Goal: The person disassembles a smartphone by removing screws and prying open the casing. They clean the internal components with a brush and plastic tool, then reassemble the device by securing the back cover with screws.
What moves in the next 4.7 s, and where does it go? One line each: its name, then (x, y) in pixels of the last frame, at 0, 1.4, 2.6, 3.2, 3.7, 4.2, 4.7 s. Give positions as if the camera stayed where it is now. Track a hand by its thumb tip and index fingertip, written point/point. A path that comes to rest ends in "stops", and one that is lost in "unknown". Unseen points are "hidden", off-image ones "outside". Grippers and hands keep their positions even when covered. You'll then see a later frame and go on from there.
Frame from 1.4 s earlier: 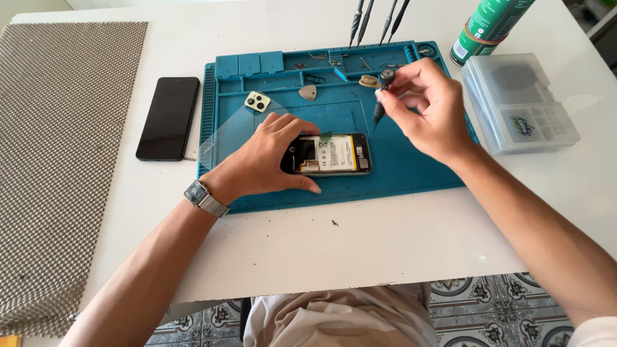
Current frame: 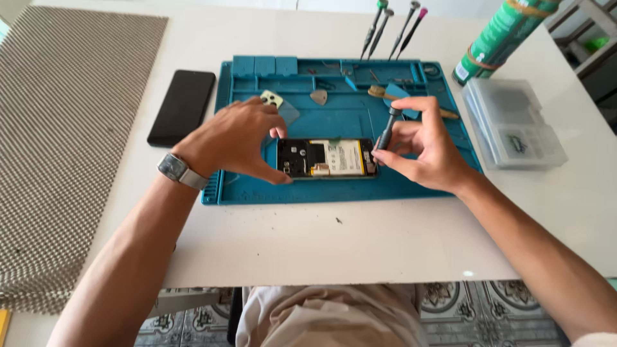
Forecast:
dark gray precision screwdriver: (386, 135) (386, 152) stops
left hand: (284, 183)/(277, 138) (286, 184)/(280, 135) (371, 184)/(360, 114) (359, 213)/(364, 152) (368, 197)/(355, 164) (377, 194)/(382, 137) (368, 173)/(352, 136)
right hand: (381, 158)/(395, 110) (387, 156)/(401, 136) (395, 162)/(398, 139) (387, 164)/(397, 138) stops

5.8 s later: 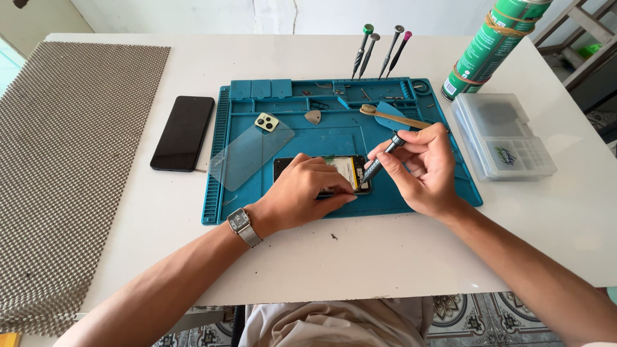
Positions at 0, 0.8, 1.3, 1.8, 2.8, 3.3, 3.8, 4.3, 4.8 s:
opened smartphone with exposed battery: (330, 172) (328, 174) (326, 174) (316, 182) stops
dark gray precision screwdriver: (379, 162) (379, 147) (386, 139) (379, 152) (393, 137) (388, 139) (387, 140) (379, 134) (379, 132)
left hand: (351, 202)/(346, 195) (347, 199)/(343, 194) (347, 199)/(344, 193) (342, 184)/(340, 179) (273, 153)/(269, 152) (253, 188)/(252, 180) (248, 198)/(247, 188) (249, 186)/(244, 183) (250, 179)/(245, 178)
right hand: (386, 157)/(406, 142) (384, 141)/(390, 125) (391, 135)/(401, 123) (390, 142)/(396, 128) (402, 130)/(412, 116) (393, 133)/(402, 118) (387, 134)/(397, 117) (373, 137)/(390, 116) (373, 137)/(392, 118)

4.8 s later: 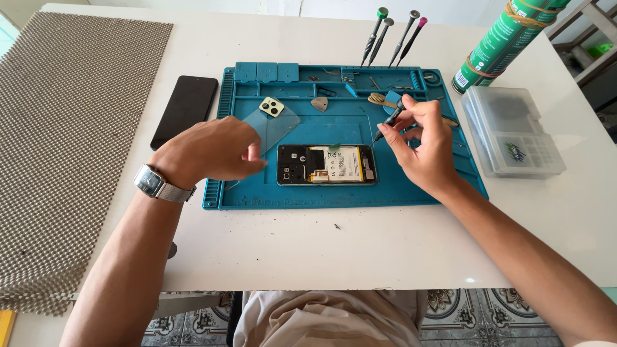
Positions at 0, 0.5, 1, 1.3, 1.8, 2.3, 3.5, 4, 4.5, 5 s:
dark gray precision screwdriver: (389, 122) (377, 130) (382, 130) (377, 133) (381, 130) (383, 131) (384, 129) (382, 129) (383, 130) (391, 125)
left hand: (254, 165)/(249, 164) (285, 151)/(265, 154) (331, 152)/(328, 128) (371, 120)/(380, 111) (363, 131)/(369, 113) (365, 122)/(360, 130) (370, 139)/(359, 135) (362, 126)/(363, 122) (362, 126)/(362, 126) (367, 130)/(368, 142)
right hand: (382, 127)/(403, 108) (374, 133)/(389, 118) (393, 140)/(392, 118) (389, 144)/(387, 122) (396, 138)/(399, 116) (394, 143)/(396, 120) (394, 142)/(398, 114) (387, 145)/(393, 121) (383, 144)/(393, 120) (387, 132)/(409, 108)

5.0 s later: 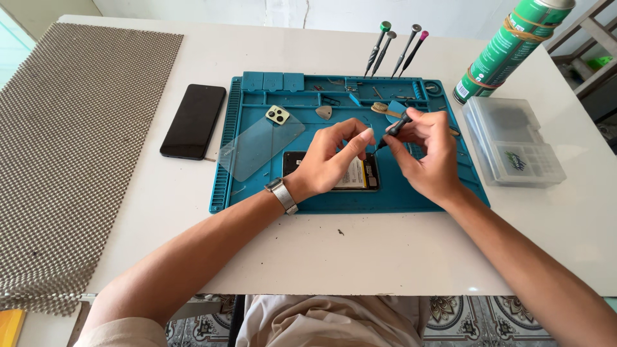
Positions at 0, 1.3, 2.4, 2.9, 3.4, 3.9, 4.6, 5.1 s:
dark gray precision screwdriver: (392, 131) (396, 135) (387, 137) (386, 137) (386, 135) (386, 136) (380, 138) (376, 140)
left hand: (370, 135)/(371, 147) (265, 176)/(264, 164) (352, 156)/(372, 134) (356, 147)/(376, 131) (361, 145)/(375, 129) (364, 146)/(377, 129) (357, 166)/(367, 146) (353, 165)/(362, 137)
right hand: (389, 138)/(410, 115) (396, 138)/(424, 114) (387, 139)/(405, 115) (383, 142)/(401, 119) (384, 141)/(400, 116) (382, 141)/(399, 117) (385, 143)/(389, 121) (381, 149)/(385, 129)

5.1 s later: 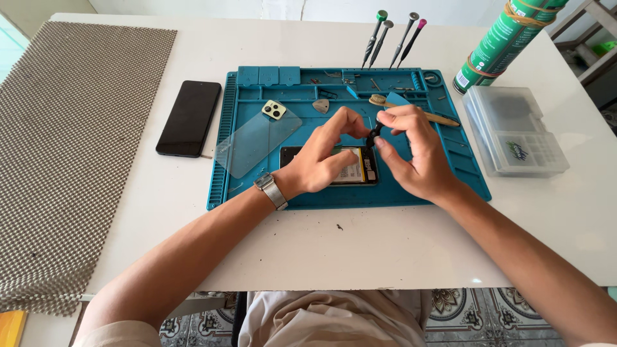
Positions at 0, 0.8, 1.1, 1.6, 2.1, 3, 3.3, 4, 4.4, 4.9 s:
dark gray precision screwdriver: (373, 134) (372, 133) (375, 133) (382, 128) (380, 128) (385, 125) (368, 139) (378, 134) (366, 145) (369, 140)
left hand: (350, 160)/(359, 131) (354, 155)/(369, 130) (350, 155)/(351, 157) (352, 150)/(360, 125) (358, 149)/(369, 140) (359, 134)/(365, 145) (359, 133)/(371, 134) (358, 129)/(360, 150) (358, 128)/(368, 146) (356, 128)/(366, 142)
right hand: (378, 142)/(382, 122) (370, 143)/(374, 124) (377, 138)/(382, 118) (385, 132)/(393, 108) (384, 131)/(392, 114) (390, 129)/(399, 105) (368, 154)/(372, 135) (380, 140)/(389, 125) (367, 160)/(372, 144) (375, 150)/(380, 136)

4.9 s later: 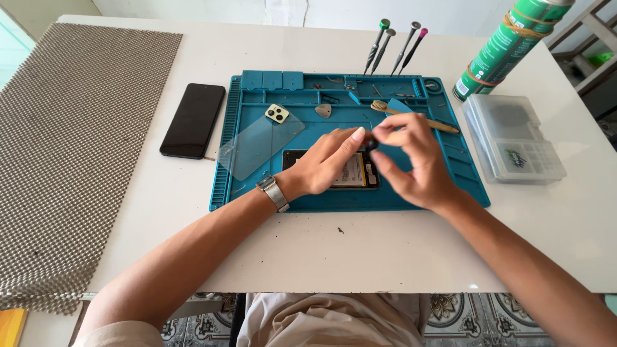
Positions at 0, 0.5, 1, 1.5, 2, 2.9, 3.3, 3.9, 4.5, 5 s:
opened smartphone with exposed battery: (342, 172) (342, 172) (342, 172) (342, 172) (342, 172) (340, 171) (365, 166) (371, 178) (364, 179) (360, 180)
dark gray precision screwdriver: (371, 144) (384, 141) (400, 136) (402, 134) (397, 140) (398, 139) (398, 143) (358, 192) (353, 191) (351, 190)
left hand: (359, 132)/(368, 147) (355, 126)/(369, 144) (367, 143)/(372, 141) (358, 156)/(354, 150) (264, 175)/(264, 165) (286, 198)/(294, 151) (311, 185)/(328, 138) (343, 166)/(345, 169) stops
right hand: (377, 154)/(382, 141) (389, 145)/(400, 136) (407, 137)/(429, 121) (408, 136)/(434, 119) (402, 141)/(422, 123) (403, 142)/(425, 124) (403, 147)/(428, 127) (365, 199)/(380, 179) (359, 198)/(371, 180) (358, 194)/(371, 176)

